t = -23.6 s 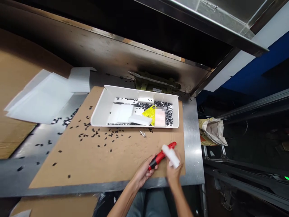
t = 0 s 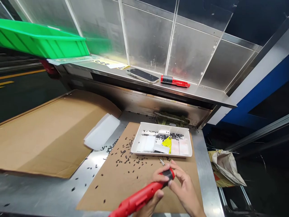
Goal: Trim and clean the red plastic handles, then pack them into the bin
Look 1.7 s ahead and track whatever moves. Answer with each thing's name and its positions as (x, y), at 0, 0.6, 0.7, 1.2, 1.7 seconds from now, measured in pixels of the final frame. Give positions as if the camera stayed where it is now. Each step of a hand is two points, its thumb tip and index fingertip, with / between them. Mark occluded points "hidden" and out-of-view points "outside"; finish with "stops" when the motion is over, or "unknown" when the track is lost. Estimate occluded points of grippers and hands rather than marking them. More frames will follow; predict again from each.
red plastic handle with black grip: (142, 195) (151, 172) (152, 170) (159, 165) (137, 148)
left hand: (159, 188)/(163, 179) (151, 166)/(158, 163) (154, 165)/(161, 163) (157, 159)/(166, 159) (150, 155)/(140, 145)
right hand: (167, 183)/(164, 178) (167, 177)/(162, 168) (165, 176)/(160, 166) (168, 173)/(166, 171) (173, 169)/(170, 168)

